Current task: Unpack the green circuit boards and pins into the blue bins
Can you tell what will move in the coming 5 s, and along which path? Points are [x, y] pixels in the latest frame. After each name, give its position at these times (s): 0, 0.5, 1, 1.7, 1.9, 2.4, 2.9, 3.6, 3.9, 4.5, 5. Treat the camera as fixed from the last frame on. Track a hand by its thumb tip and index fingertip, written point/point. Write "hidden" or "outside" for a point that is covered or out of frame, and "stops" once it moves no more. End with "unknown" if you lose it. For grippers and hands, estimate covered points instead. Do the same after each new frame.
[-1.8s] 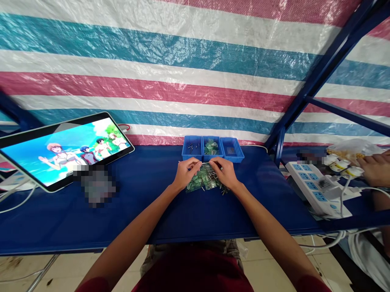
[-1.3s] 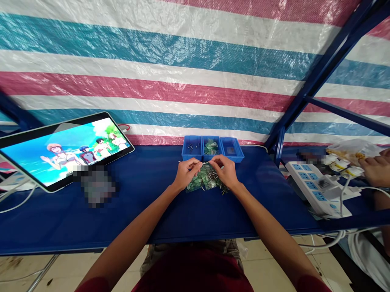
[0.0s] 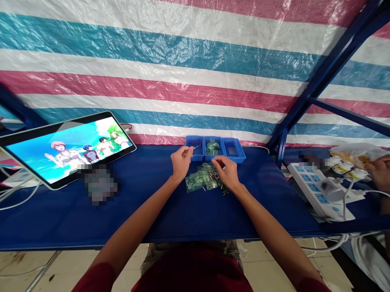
thin metal pin: [194, 148] [184, 162] [204, 162] [215, 159] [213, 160] [211, 161] [209, 163] [212, 163] [209, 162] [212, 160] [209, 160]
left hand: [193, 147]/[193, 154] [179, 160]/[180, 157] [197, 161]/[198, 164] [212, 159]/[212, 159] [210, 160]/[211, 162] [208, 161]/[209, 161] [207, 160]/[205, 169] [209, 162]/[205, 172] [207, 160]/[204, 172] [210, 163]/[211, 161] [206, 161]/[210, 158]
right hand: [214, 160]/[213, 163] [213, 161]/[212, 164] [211, 162]/[209, 163] [217, 158]/[216, 162] [217, 158]/[216, 165] [214, 161]/[214, 168] [212, 164]/[211, 166] [213, 162]/[216, 174] [212, 164]/[211, 169] [218, 157]/[213, 163] [213, 161]/[211, 160]

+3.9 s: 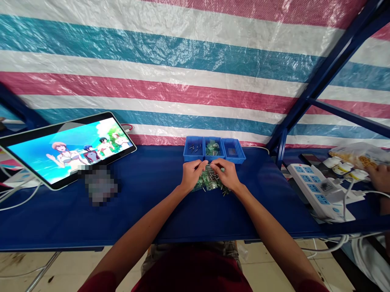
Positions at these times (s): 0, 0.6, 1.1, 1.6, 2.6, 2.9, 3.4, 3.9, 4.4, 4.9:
small green circuit board: hidden hidden hidden hidden [193, 181] [202, 161] [211, 158] [211, 160] stops
left hand: [207, 161]/[204, 173] [210, 164]/[211, 162] [206, 161]/[210, 159] [209, 164]/[206, 171] [194, 181]/[190, 177] [206, 162]/[200, 164] [213, 164]/[208, 155] [211, 163]/[208, 164] [206, 158]/[198, 170] [209, 161]/[206, 158]
right hand: [212, 164]/[211, 170] [218, 158]/[213, 164] [213, 162]/[211, 161] [213, 162]/[214, 170] [213, 165]/[212, 168] [212, 162]/[211, 163] [218, 159]/[219, 156] [215, 161]/[216, 161] [217, 163]/[209, 158] [215, 162]/[214, 158]

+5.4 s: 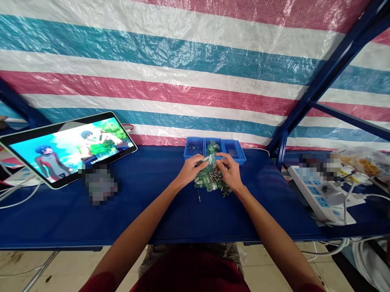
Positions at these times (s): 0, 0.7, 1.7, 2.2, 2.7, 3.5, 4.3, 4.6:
small green circuit board: [211, 161] [211, 163] [209, 161] [210, 162] [212, 149] hidden hidden hidden
left hand: [210, 163]/[208, 166] [209, 162]/[205, 158] [205, 157]/[206, 161] [204, 156]/[206, 161] [194, 154]/[194, 161] [200, 145]/[205, 146] [190, 194]/[189, 196] [198, 180]/[197, 185]
right hand: [217, 162]/[214, 157] [219, 162]/[212, 160] [216, 163]/[211, 162] [214, 163]/[212, 165] [227, 153]/[224, 153] [221, 158]/[217, 159] stops

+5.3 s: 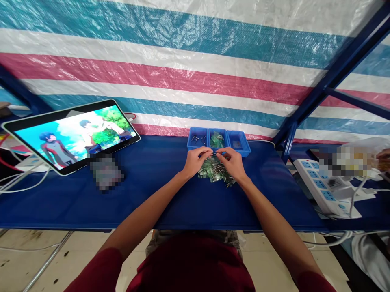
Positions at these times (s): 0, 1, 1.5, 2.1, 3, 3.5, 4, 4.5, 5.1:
left hand: [211, 152]/[213, 154] [212, 155]/[213, 155] [209, 153]/[210, 155] [212, 155]/[211, 153] [211, 154]/[211, 158] [211, 145]/[209, 143] [214, 181]/[218, 159] [213, 176]/[214, 158] [211, 170]/[214, 157]
right hand: [217, 154]/[215, 155] [219, 151]/[218, 159] [216, 155]/[215, 156] [219, 152]/[218, 161] [220, 151]/[218, 159] [222, 149]/[221, 153] [224, 190]/[224, 162] [217, 176]/[218, 156] [216, 172]/[215, 158]

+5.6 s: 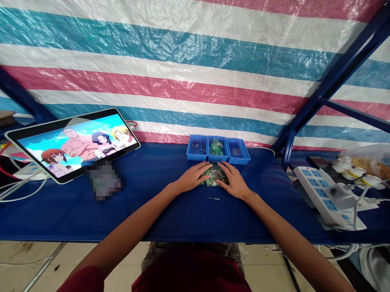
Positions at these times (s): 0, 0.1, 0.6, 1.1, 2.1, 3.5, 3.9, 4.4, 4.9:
small clear plastic bag: hidden hidden hidden hidden hidden [214, 153] [215, 160] stops
left hand: [210, 176]/[213, 165] [210, 177]/[213, 166] [208, 172]/[210, 163] [201, 206]/[208, 180] [211, 187]/[214, 166] [211, 158]/[210, 152] [210, 160]/[210, 165] [212, 162]/[211, 157] [214, 165]/[212, 160]
right hand: [217, 181]/[218, 164] [217, 181]/[217, 164] [217, 180]/[217, 164] [221, 203]/[215, 178] [219, 187]/[218, 165] [219, 155]/[215, 155] [217, 159]/[216, 154] [221, 162]/[210, 158] [219, 161]/[216, 155]

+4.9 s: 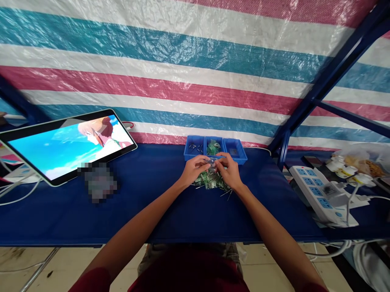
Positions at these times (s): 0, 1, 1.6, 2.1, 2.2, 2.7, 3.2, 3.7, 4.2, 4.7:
small clear plastic bag: [213, 163] [211, 166] [210, 161] [222, 154] [231, 143] [233, 150] stops
left hand: [211, 165]/[209, 161] [210, 164]/[208, 162] [210, 165]/[207, 158] [200, 155]/[202, 161] [200, 155]/[201, 160] [204, 167]/[209, 166] [205, 168]/[209, 167] [205, 167]/[205, 170] [207, 164]/[209, 165] [206, 162]/[206, 165]
right hand: [216, 162]/[213, 155] [217, 162]/[214, 157] [219, 163]/[212, 156] [227, 153]/[226, 154] [234, 150]/[235, 148] [217, 164]/[215, 165] [217, 164]/[215, 164] stops

